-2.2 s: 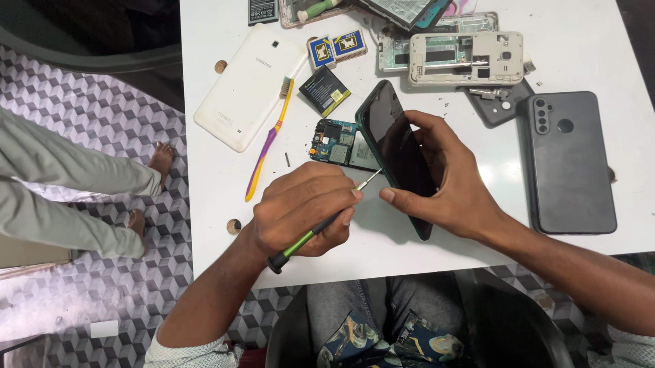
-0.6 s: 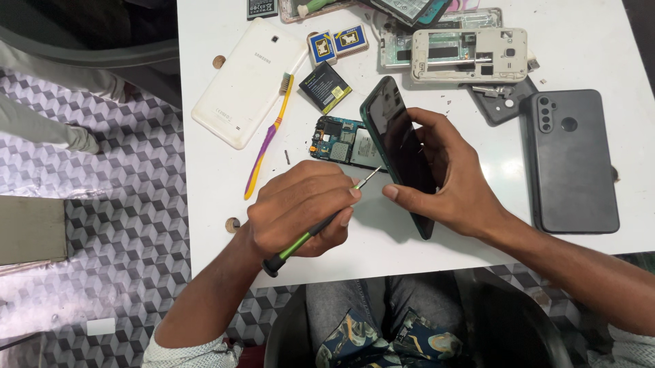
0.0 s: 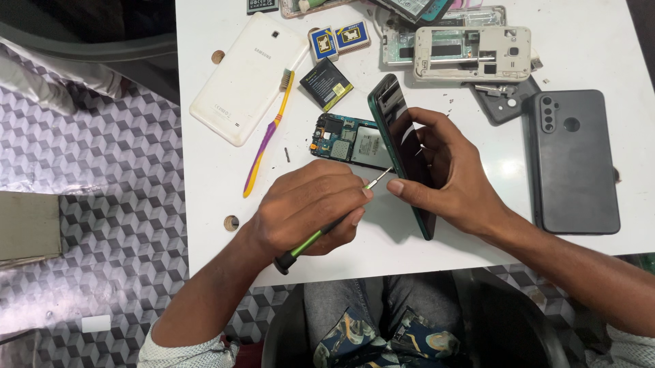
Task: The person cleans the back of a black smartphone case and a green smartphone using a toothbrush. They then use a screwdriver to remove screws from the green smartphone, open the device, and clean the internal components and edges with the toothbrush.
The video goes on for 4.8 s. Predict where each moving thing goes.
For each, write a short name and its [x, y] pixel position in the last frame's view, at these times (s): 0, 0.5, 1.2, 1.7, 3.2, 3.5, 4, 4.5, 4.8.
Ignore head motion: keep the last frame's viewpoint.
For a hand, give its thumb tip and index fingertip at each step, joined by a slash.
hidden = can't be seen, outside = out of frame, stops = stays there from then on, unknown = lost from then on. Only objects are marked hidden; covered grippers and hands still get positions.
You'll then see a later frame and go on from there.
green smartphone: [403, 153] [401, 154] [433, 138] [444, 132] [429, 123] [428, 123] [426, 128] [429, 127] [431, 127]
green and black screwdriver: [329, 226] [327, 223] [321, 211] [334, 192] [367, 216] [366, 215] [371, 213] [372, 211] [352, 205]
left hand: [362, 199]/[363, 195] [359, 198]/[359, 192] [357, 182]/[358, 171] [373, 191]/[369, 175] [392, 210]/[397, 180] [389, 209]/[391, 178] [383, 211]/[390, 174] [383, 207]/[391, 173] [368, 195]/[386, 167]
right hand: [393, 187]/[403, 116] [393, 186]/[401, 119] [471, 111]/[388, 130] [486, 105]/[405, 120] [427, 139]/[434, 105] [423, 144]/[435, 107] [413, 147]/[426, 121] [414, 146]/[428, 120] [428, 137]/[426, 117]

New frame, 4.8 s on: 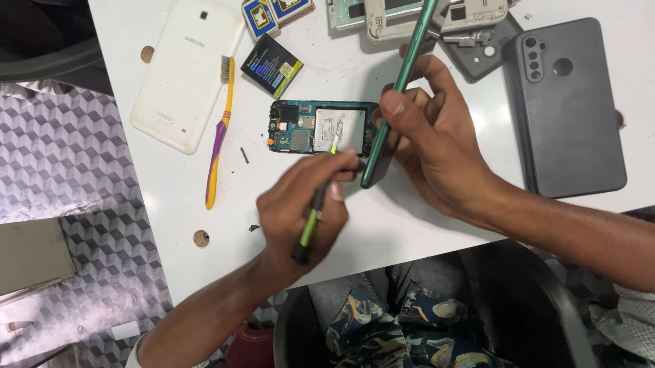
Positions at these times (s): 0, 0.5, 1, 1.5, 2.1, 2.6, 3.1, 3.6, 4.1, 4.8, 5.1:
green smartphone: [401, 87] [403, 79] [403, 116] [387, 139] [378, 134] [373, 135] [374, 133] [398, 103] [378, 68] [377, 94] [380, 102]
green and black screwdriver: [318, 196] [305, 178] [272, 153] [267, 159] [316, 186] [311, 183] [314, 185] [317, 169] [305, 149] [311, 140] [313, 140]
left hand: [336, 180]/[349, 147] [332, 161]/[335, 141] [294, 132]/[299, 113] [316, 157]/[295, 117] [344, 173]/[365, 161] [340, 170]/[358, 155] [349, 174]/[365, 163] [363, 166]/[353, 129] [337, 140]/[338, 96] [338, 132]/[350, 102] [341, 133]/[352, 103]
right hand: [394, 102]/[397, 72] [400, 90]/[396, 74] [421, 129]/[353, 90] [381, 197]/[354, 79] [373, 196]/[370, 69] [371, 200]/[365, 69] [368, 199]/[366, 67] [367, 171]/[392, 52] [417, 105]/[400, 21] [411, 127]/[383, 57] [404, 149]/[379, 62]

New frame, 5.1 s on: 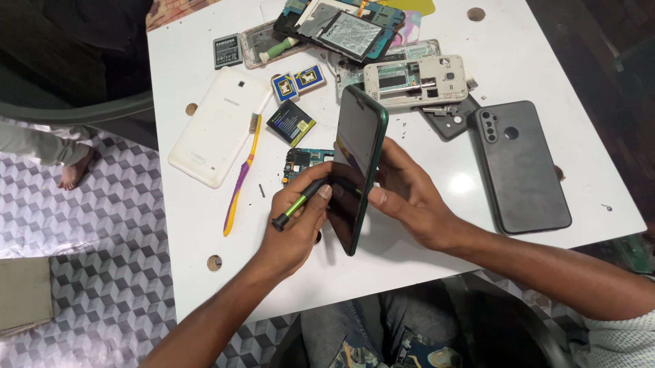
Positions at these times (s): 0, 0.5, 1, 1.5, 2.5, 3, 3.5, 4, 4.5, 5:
green smartphone: [357, 166] [362, 170] [364, 173] [365, 169] [368, 169] [366, 165] [379, 160] [377, 181] stops
green and black screwdriver: [306, 194] [307, 196] [307, 198] [306, 195] [310, 197] [308, 200] [234, 160] [241, 189] [282, 275] [286, 263]
left hand: [329, 188]/[337, 168] [332, 190]/[344, 172] [332, 190]/[345, 172] [331, 189]/[342, 173] [333, 191]/[342, 176] [336, 192]/[340, 175] [246, 144]/[239, 128] [270, 171]/[261, 151] [300, 251]/[305, 240] [302, 236]/[305, 226]
right hand: [373, 195]/[356, 139] [382, 196]/[357, 148] [384, 198]/[358, 151] [391, 188]/[352, 153] [394, 177]/[343, 160] [405, 156]/[342, 154] [419, 123]/[347, 131] [408, 125]/[352, 169] [414, 125]/[361, 179] [416, 128]/[359, 168]

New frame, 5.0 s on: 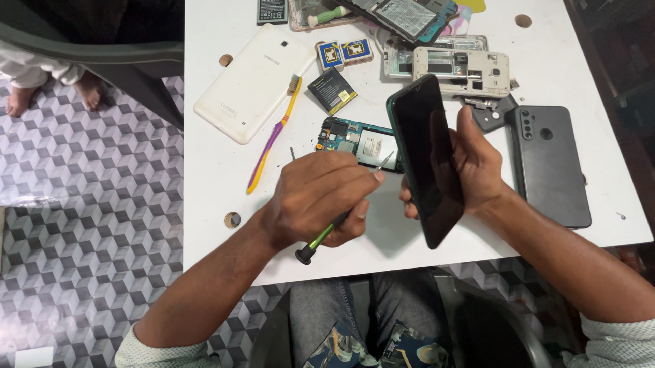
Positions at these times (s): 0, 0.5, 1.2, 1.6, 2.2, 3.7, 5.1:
green smartphone: [426, 159] [418, 136] [425, 136] [418, 145] [406, 149] stops
green and black screwdriver: [342, 217] [323, 153] [359, 207] [358, 205] [346, 197] [369, 199] [374, 206]
left hand: [360, 192]/[370, 180] [346, 132]/[346, 114] [381, 195]/[377, 179] [391, 199]/[386, 177] [385, 204]/[376, 172] [418, 194]/[397, 168] [418, 203]/[401, 172]
right hand: [474, 107]/[405, 141] [429, 167]/[385, 120] [389, 177]/[417, 103] [390, 185]/[413, 94] [381, 192]/[406, 102] stops

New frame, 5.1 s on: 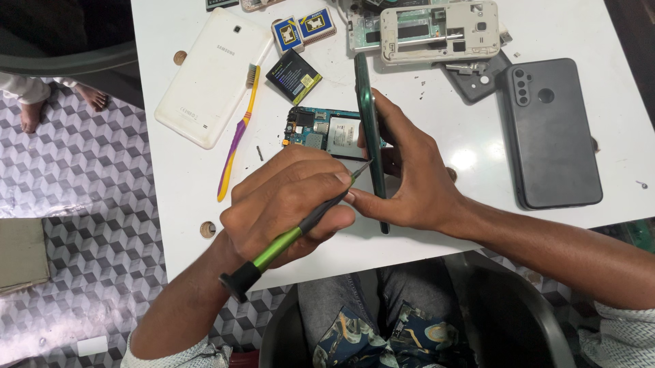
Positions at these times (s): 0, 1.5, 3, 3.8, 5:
green smartphone: [372, 141] [372, 142] [416, 135] [426, 159] [407, 146]
green and black screwdriver: [307, 223] [305, 223] [273, 128] [297, 135] [281, 129]
left hand: [359, 215]/[338, 178] [357, 216]/[336, 181] [299, 115]/[302, 99] [352, 164]/[323, 105] [312, 121]/[306, 94]
right hand: [350, 195]/[368, 88] [352, 194]/[368, 89] [458, 67]/[362, 117] [444, 86]/[379, 160] [429, 89]/[379, 120]

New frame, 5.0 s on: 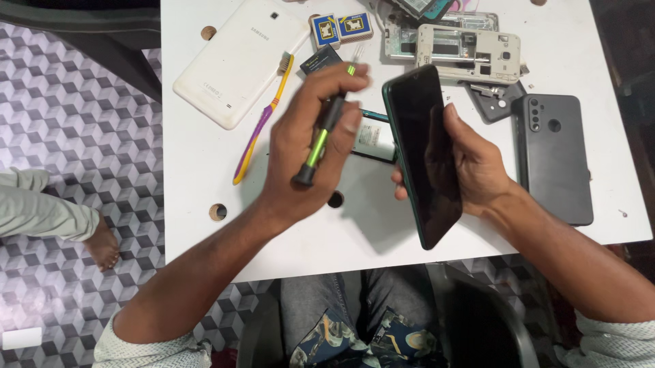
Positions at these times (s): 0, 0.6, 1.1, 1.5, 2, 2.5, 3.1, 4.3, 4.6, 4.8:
green smartphone: [424, 155] [479, 186] [440, 185] [437, 181] [451, 170] [444, 171] [437, 177] [439, 183] stops
green and black screwdriver: [327, 121] [371, 176] [366, 164] stops
left hand: [359, 117]/[358, 89] [361, 162]/[382, 149] [358, 157]/[377, 132] [355, 160]/[374, 130] [362, 148]/[368, 123] [394, 158]/[395, 135] [407, 174]/[409, 152] [407, 185]/[406, 171] stops
right hand: [454, 104]/[398, 127] [523, 150]/[459, 150] [467, 138]/[421, 160] [465, 133]/[422, 157] [484, 124]/[434, 153] [480, 127]/[431, 145] [472, 135]/[422, 156] [474, 144]/[432, 174] [475, 146]/[428, 179] [473, 146]/[424, 173]

